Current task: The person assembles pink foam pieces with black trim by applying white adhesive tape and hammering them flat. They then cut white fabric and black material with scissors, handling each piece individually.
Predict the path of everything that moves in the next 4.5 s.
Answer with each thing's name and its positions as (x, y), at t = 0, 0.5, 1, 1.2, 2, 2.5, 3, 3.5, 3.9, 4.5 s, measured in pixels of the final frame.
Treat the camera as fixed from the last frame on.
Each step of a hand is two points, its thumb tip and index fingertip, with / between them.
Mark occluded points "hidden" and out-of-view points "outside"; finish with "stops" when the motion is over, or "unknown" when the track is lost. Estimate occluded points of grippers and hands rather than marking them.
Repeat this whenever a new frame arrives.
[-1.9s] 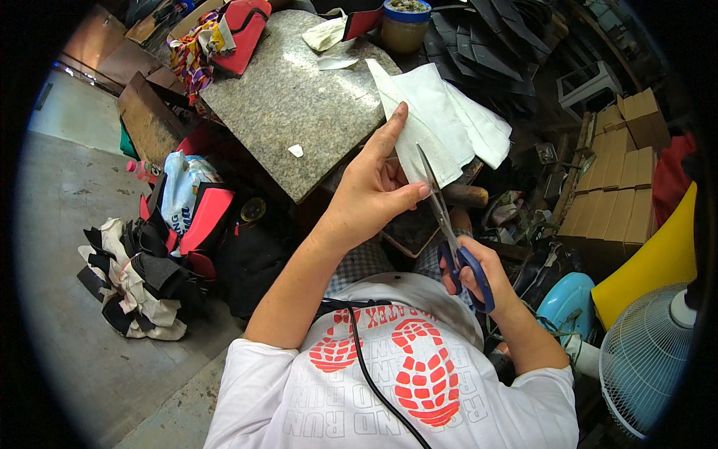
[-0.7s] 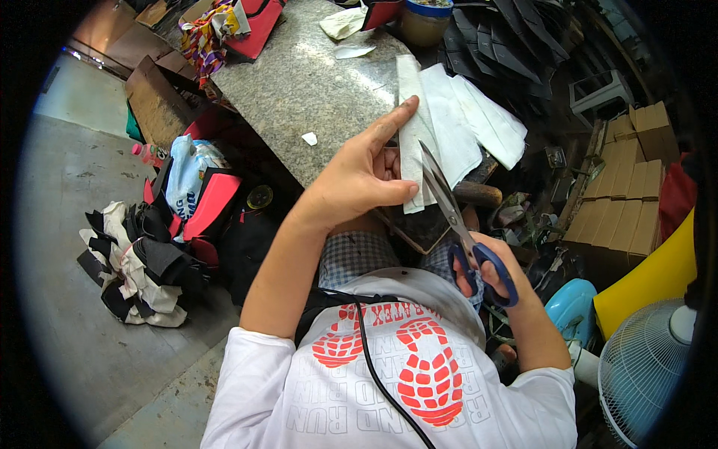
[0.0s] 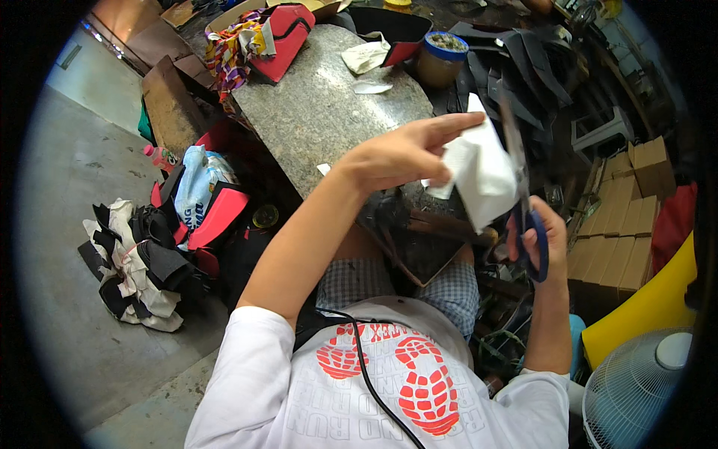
blue-handled scissors: (523, 185) (475, 163) (456, 155) stops
white adhesive fabric sheet: (485, 171) (430, 163) stops
pink foam piece with black trim: (285, 39) (285, 39) (285, 39) (283, 32) (366, 88) (367, 177) (355, 201) (360, 215) (351, 207) (375, 214)
small white tape strip: (442, 182) (395, 113) (432, 171) (461, 188) (515, 194) (387, 202) (426, 221) (400, 224) (389, 242) (407, 248)
left hand: (450, 181)/(478, 127) (405, 128)/(402, 96) (404, 166)/(410, 140) (332, 58)/(311, 13) (309, 66)/(321, 51) (313, 145)/(322, 124) (332, 184)/(351, 165) (363, 208)/(360, 171) (383, 239)/(351, 176) (394, 257)/(374, 181)
right hand: (523, 230)/(509, 221) (488, 160)/(496, 150) (453, 172)/(448, 179) (478, 193)/(473, 190) (531, 198)/(521, 188) (405, 207)/(404, 202) (443, 229)/(442, 220) (420, 216)/(424, 215) (405, 257)/(421, 241) (419, 247)/(396, 216)

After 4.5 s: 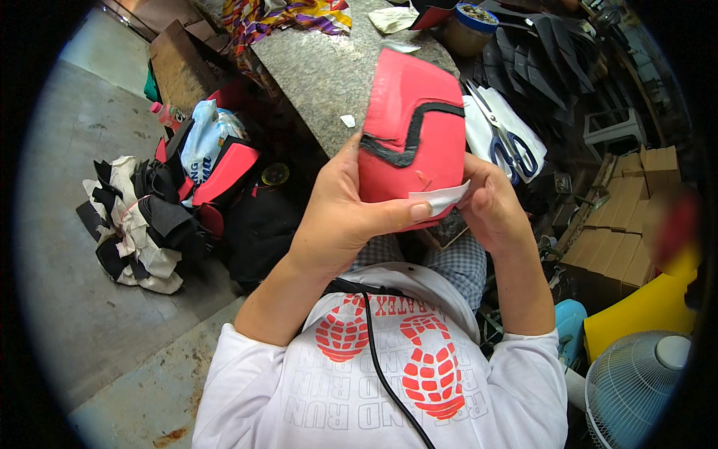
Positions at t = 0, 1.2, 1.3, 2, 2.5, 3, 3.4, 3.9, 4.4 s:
wooden-handled hammer: hidden (498, 126) (530, 95) (435, 103) (444, 101) (423, 122) (419, 121) (394, 105) (437, 89)
pink foam piece with black trim: (413, 157) (376, 132) (376, 130) (376, 128) (370, 127) (360, 115) (358, 114) (361, 121) (362, 119)
small white tape strip: (440, 199) (392, 128) (392, 125) (397, 122) (389, 121) (367, 112) (363, 111) (374, 115) (376, 113)
left hand: (431, 204)/(408, 127) (356, 108)/(349, 81) (357, 107)/(349, 83) (356, 100)/(354, 91) (349, 96)/(350, 87) (340, 88)/(341, 77) (338, 90)/(335, 76) (339, 98)/(334, 89) (337, 95)/(330, 79)
right hand: (453, 198)/(427, 168) (516, 161)/(520, 133) (517, 145)/(527, 108) (461, 139)/(457, 102) (452, 139)/(446, 103) (444, 146)/(438, 113) (441, 149)/(434, 112) (431, 134)/(418, 97) (445, 138)/(442, 97)

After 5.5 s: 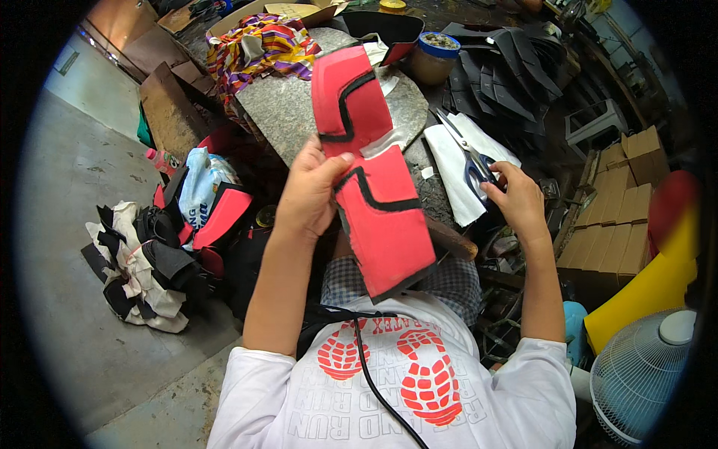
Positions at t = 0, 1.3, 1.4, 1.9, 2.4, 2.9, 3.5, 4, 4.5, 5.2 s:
blue-handled scissors: (469, 152) (457, 238) (455, 239) (451, 235) (445, 249) (445, 242) (458, 218) (468, 142) (456, 144) (460, 145)
pink foam piece with black trim: (368, 159) (301, 146) (303, 147) (288, 138) (287, 136) (288, 142) (289, 145) (266, 164) (357, 138) (512, 45)
small white tape strip: (383, 145) (313, 128) (315, 128) (302, 123) (295, 117) (299, 126) (301, 130) (335, 124) (368, 120) hidden
left hand: (349, 153)/(347, 123) (289, 145)/(267, 124) (291, 146)/(267, 128) (275, 145)/(250, 124) (266, 141)/(239, 123) (268, 142)/(240, 123) (269, 141)/(267, 126) (301, 146)/(315, 150) (340, 142)/(344, 130) (356, 147)/(343, 117)
right hand: (485, 183)/(495, 174) (463, 276)/(476, 243) (461, 280)/(476, 245) (458, 278)/(474, 242) (443, 293)/(460, 267) (450, 271)/(445, 277) (470, 238)/(464, 257) (476, 168)/(494, 162) (466, 165)/(464, 154) (527, 68)/(511, 43)

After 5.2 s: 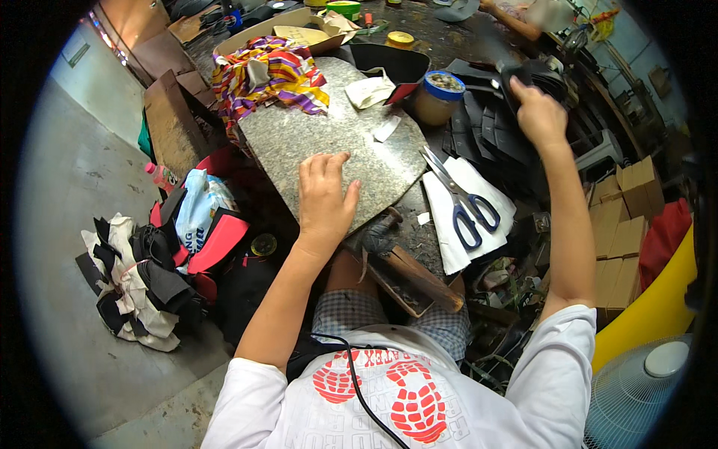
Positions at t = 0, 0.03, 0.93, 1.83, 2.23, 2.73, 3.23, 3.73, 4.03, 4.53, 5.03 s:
blue-handled scissors: (458, 193) (458, 193) (458, 193) (458, 193) (458, 193) (458, 193) (458, 193) (459, 190) (462, 194) (519, 213) (524, 214)
pink foam piece with black trim: (395, 67) (395, 67) (426, 11) (431, 210) (440, 208) (389, 194) (327, 198) (356, 145) (345, 142) (337, 130) (301, 121)
crumpled cream cloth: (369, 91) (369, 91) (348, 80) (345, 93) stops
left hand: (355, 184)/(345, 154) (355, 183)/(346, 155) (357, 177)/(350, 161) (339, 116)/(341, 108) (343, 100)/(341, 79) (408, 214)/(415, 215) (315, 206)/(321, 158) (342, 151)/(332, 134) (326, 151)/(319, 128) (309, 155)/(305, 124) (442, 245)/(457, 219)
right hand: (529, 108)/(515, 81) (524, 108)/(513, 82) outside (516, 252)/(513, 237) (506, 262)/(508, 244) (415, 313)/(413, 307) (452, 272)/(437, 264) (478, 227)/(486, 208) (478, 226)/(486, 207) (511, 237)/(515, 228) (501, 231)/(517, 221)

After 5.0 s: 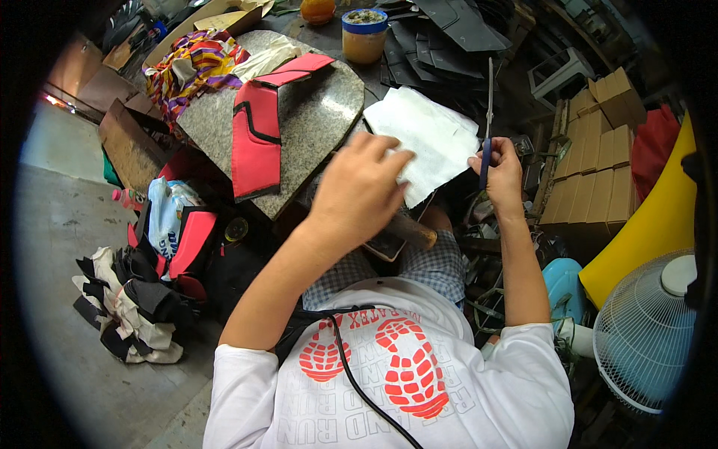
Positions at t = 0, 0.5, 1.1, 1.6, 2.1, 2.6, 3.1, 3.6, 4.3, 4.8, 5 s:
blue-handled scissors: (488, 132) (505, 125) (424, 129) (418, 123) (386, 246) (399, 263) (401, 258) (399, 250) (417, 198) (462, 99) (409, 112)
white adhesive fabric sheet: (426, 140) (421, 132) (384, 134) (342, 143) (317, 168) (320, 171) (322, 165) (326, 165) (348, 152) (378, 72) (339, 92)
small white tape strip: hidden hidden hidden hidden hidden hidden hidden (349, 206) (324, 191) (372, 93) (338, 115)
left hand: (397, 182)/(405, 150) (381, 177)/(383, 164) (384, 141)/(383, 141) (343, 155)/(335, 128) (286, 203)/(273, 150) (332, 219)/(296, 150) (350, 218)/(302, 138) (348, 206)/(317, 133) (327, 190)/(369, 126) (375, 99)/(380, 48) (340, 118)/(327, 71)
right hand: (469, 157)/(484, 144) (477, 152)/(492, 139) (406, 174)/(417, 144) (410, 162)/(424, 143) (423, 277)/(413, 272) (421, 301)/(415, 287) (408, 292)/(414, 278) (418, 278)/(416, 274) (457, 229)/(445, 223) (455, 126)/(470, 114) (426, 131)/(443, 119)

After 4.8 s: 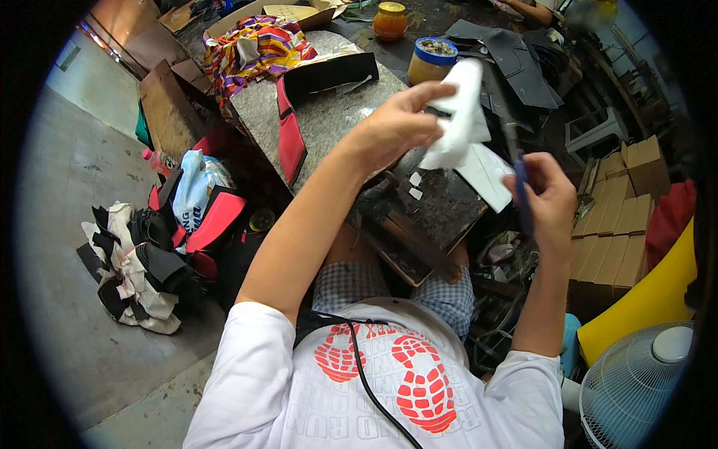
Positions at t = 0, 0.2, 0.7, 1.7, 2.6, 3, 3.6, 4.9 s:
blue-handled scissors: (515, 152) (460, 149) (445, 148) stops
wooden-handled hammer: (402, 228) (402, 228) (402, 228) (402, 228) (402, 228) (402, 228) (402, 228) (388, 163)
white adhesive fabric sheet: (460, 114) (425, 123) stops
pink foam piece with black trim: (289, 92) (289, 92) (289, 92) (366, 160) (346, 144) (325, 132) (371, 148) (361, 164)
small white tape strip: (435, 126) (394, 136) (417, 179) (363, 195) (368, 190) (365, 190) (386, 193) (359, 163)
left hand: (439, 133)/(450, 83) (396, 140)/(393, 91) (401, 182)/(406, 163) (321, 166)/(333, 169) (329, 173)/(332, 134) (342, 192)/(313, 127) (373, 199)/(362, 138) (333, 153)/(323, 133)
right hand: (503, 175)/(518, 165) (471, 170)/(488, 162) (428, 160)/(398, 180) (379, 194)/(375, 183) (378, 184)/(384, 183) (378, 192)/(393, 184) (388, 204)/(369, 168) (409, 187)/(397, 149)

